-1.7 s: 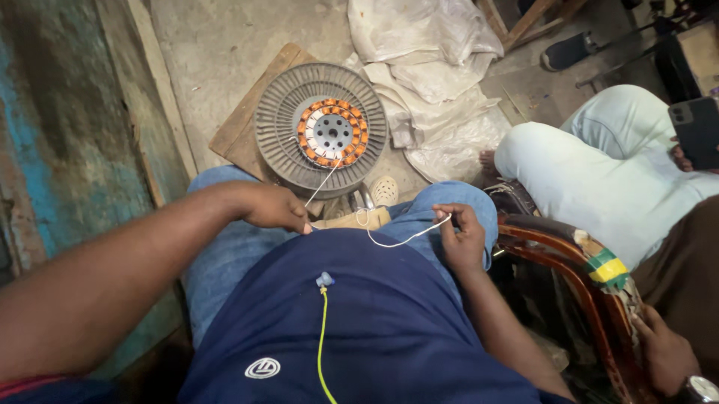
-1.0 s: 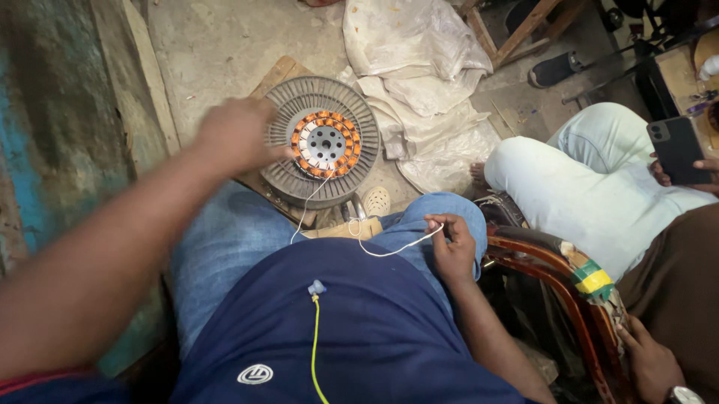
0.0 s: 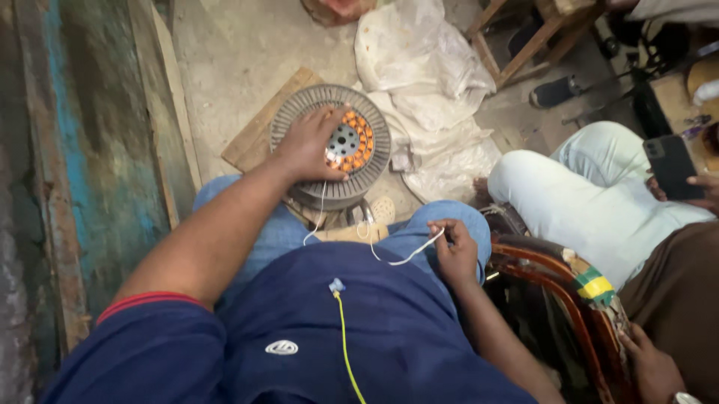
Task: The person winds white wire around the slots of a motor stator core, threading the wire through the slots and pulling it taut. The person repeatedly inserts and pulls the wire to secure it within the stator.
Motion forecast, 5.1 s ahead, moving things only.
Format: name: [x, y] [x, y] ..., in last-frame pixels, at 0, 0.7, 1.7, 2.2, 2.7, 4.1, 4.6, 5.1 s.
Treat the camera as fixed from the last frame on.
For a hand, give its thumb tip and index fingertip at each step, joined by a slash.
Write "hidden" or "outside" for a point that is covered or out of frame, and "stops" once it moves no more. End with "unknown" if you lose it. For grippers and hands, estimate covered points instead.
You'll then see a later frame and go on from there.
white winding thread: [376, 256] [392, 250] [392, 244] [394, 253] [403, 271] [409, 213] [403, 216] [404, 218]
left hand: [344, 180]/[346, 105] [345, 179]/[339, 112] [350, 185]/[343, 124] [347, 186]/[343, 135] [333, 205]/[333, 160] [323, 218]/[317, 170] [343, 201]/[328, 173] [288, 223]/[271, 171]
right hand: [433, 230]/[435, 227] [432, 232]/[434, 229] [446, 218]/[449, 217] [445, 228]/[447, 227] [450, 240]/[449, 238] [436, 201]/[437, 199] stops

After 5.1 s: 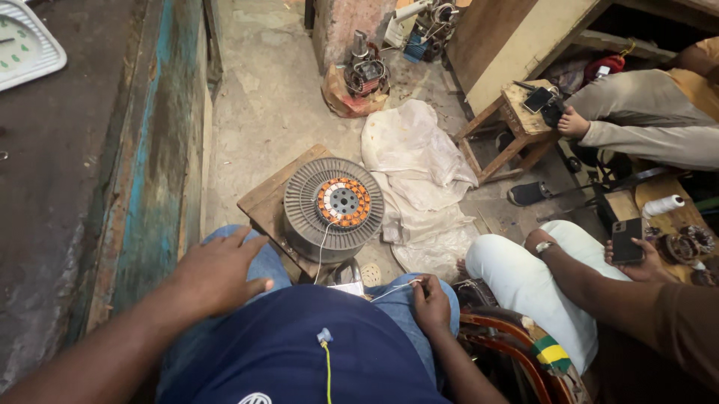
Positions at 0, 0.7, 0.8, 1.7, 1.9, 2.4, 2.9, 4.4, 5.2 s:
white winding thread: [382, 296] [383, 290] [387, 295] [336, 258] [337, 258] [333, 283] [341, 302] [331, 267] [331, 275]
left hand: [266, 285]/[261, 234] [203, 257]/[199, 230] [198, 249]/[195, 226] [229, 257]/[222, 246] [255, 303]/[263, 263] [258, 305]/[263, 275] [354, 239]/[333, 169] [356, 255]/[345, 198] [356, 257]/[344, 201]
right hand: [415, 282]/[418, 280] [426, 279]/[428, 278] [427, 278]/[430, 277] [422, 287]/[425, 287] [418, 278]/[420, 277] [428, 295]/[429, 292] [429, 295]/[430, 292] [383, 224]/[381, 221] [381, 228]/[383, 225]

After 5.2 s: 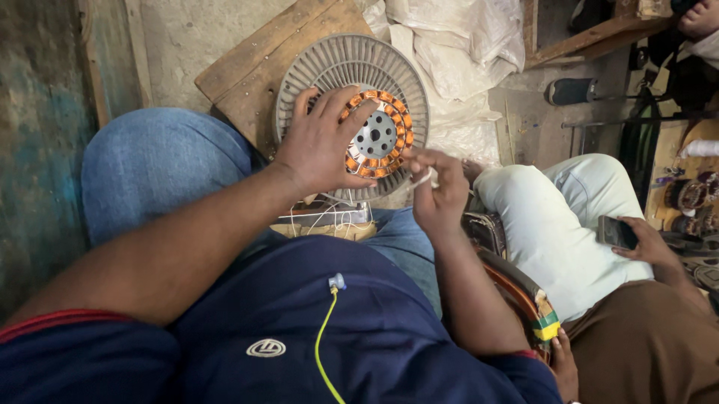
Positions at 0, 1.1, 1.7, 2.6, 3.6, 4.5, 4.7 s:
white winding thread: [335, 213] [333, 206] [333, 205] [368, 163] [323, 185] [344, 154] [340, 189]
left hand: [370, 187]/[371, 101] [371, 187]/[371, 100] [371, 186]/[371, 100] [362, 175]/[373, 87] [376, 162]/[370, 152] [382, 130]/[398, 103] [381, 160]/[410, 155]
right hand: [416, 163]/[421, 159] [415, 136]/[422, 127] [399, 133]/[403, 125] [373, 172]/[388, 129] [313, 270]/[292, 237] [362, 186]/[357, 176] [371, 217]/[366, 205]

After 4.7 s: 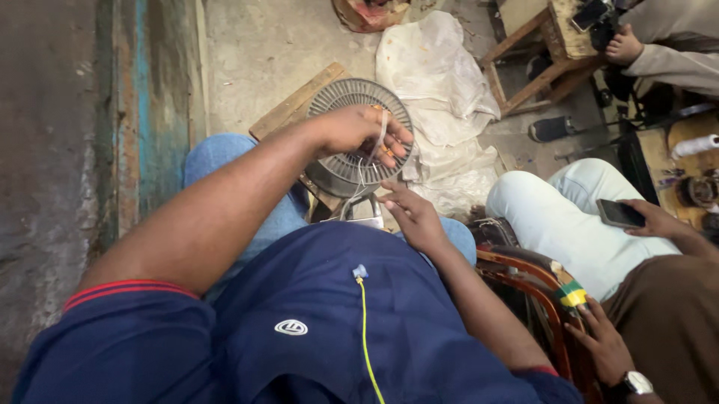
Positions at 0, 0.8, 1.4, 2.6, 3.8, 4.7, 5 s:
white winding thread: [362, 180] [439, 203] [453, 223] [408, 186] [390, 131] [395, 140] [395, 137]
right hand: [389, 205]/[384, 199] [600, 352]/[585, 330] [590, 342]/[586, 320] [383, 158]/[385, 155] [382, 147]/[386, 145] [383, 182]/[396, 167] [389, 178]/[394, 171]

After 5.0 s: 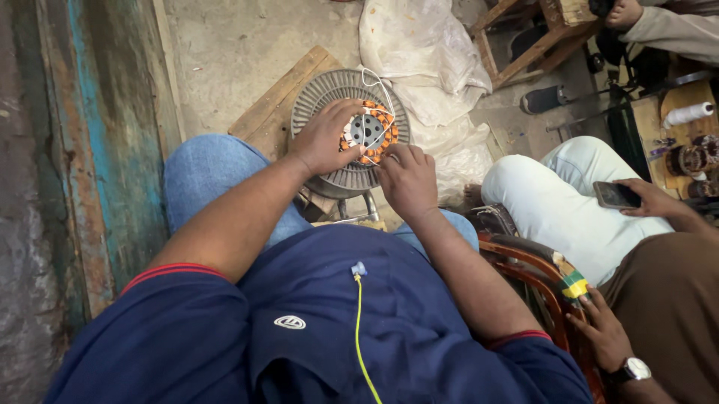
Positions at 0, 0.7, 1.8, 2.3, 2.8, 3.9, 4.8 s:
white winding thread: [382, 129] [427, 195] [425, 217] [446, 219] [444, 218] stops
left hand: [360, 150]/[361, 111] [359, 149]/[361, 111] [360, 149]/[362, 112] [360, 150]/[363, 112] [358, 162]/[368, 117] [363, 165]/[364, 146] [362, 165]/[361, 147]
right hand: [377, 172]/[382, 166] [504, 183]/[524, 163] [456, 171]/[469, 154] [369, 182]/[377, 179] [365, 190]/[363, 192] [370, 187]/[360, 186] [369, 188]/[359, 187]

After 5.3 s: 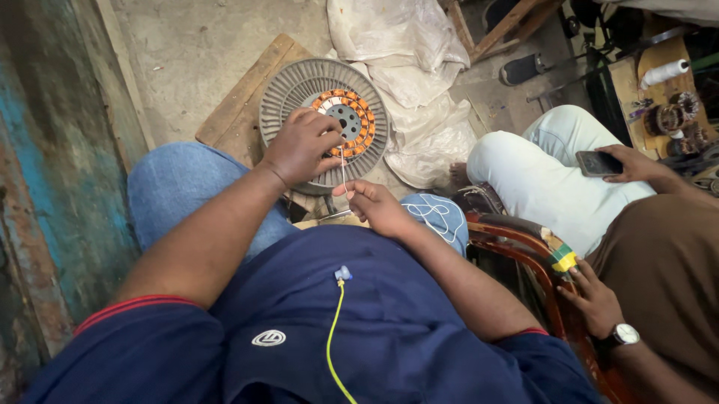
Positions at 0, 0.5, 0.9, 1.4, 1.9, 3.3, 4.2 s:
white winding thread: [425, 211] [423, 211] [423, 212] [422, 209] [368, 181] [359, 42] [275, 89]
left hand: [339, 165]/[338, 143] [339, 163]/[337, 141] [340, 166]/[341, 142] [341, 164]/[341, 143] [342, 166]/[342, 147] outside [140, 7]/outside
right hand: [348, 195]/[335, 195] [348, 190]/[341, 192] [350, 193]/[342, 193] [354, 188]/[348, 190] [386, 212]/[374, 207] [568, 303]/[549, 287] [590, 258]/[575, 250]

